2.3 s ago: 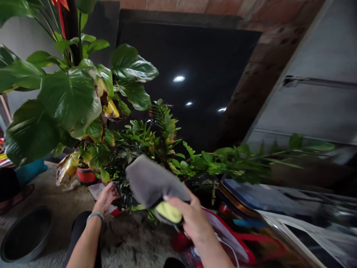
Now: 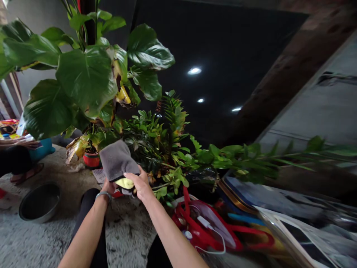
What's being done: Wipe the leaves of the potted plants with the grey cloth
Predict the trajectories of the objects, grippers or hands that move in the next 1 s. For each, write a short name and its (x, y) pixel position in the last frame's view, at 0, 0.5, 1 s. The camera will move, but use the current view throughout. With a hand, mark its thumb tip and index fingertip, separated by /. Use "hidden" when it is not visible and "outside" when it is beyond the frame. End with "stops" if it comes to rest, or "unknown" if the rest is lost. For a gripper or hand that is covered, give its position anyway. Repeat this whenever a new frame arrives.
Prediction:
grey and yellow cloth: (119, 165) (139, 166) (151, 168)
right hand: (126, 175)/(130, 168) (138, 180)/(144, 175) (145, 180)/(153, 177)

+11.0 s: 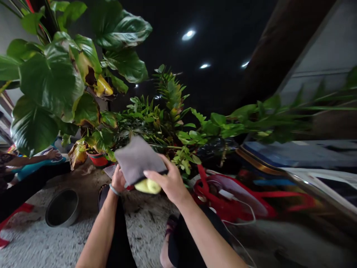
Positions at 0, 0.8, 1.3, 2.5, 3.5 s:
grey and yellow cloth: (140, 163) (144, 175) (139, 191) (249, 174) (208, 172)
right hand: (142, 172)/(144, 160) (145, 176)/(148, 174) (147, 196)/(148, 189) (258, 180)/(255, 183) (215, 184)/(218, 182)

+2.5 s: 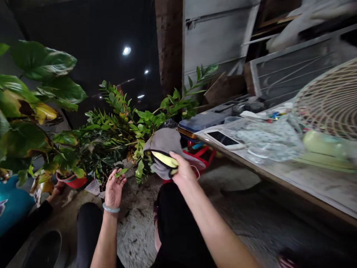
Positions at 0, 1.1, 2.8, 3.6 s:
grey and yellow cloth: (164, 150) (147, 158) (97, 182) (99, 152)
left hand: (115, 176)/(116, 171) (116, 183)/(117, 178) unknown
right hand: (167, 153)/(169, 155) (151, 166)/(154, 163) (99, 184)/(105, 175) (100, 167)/(106, 160)

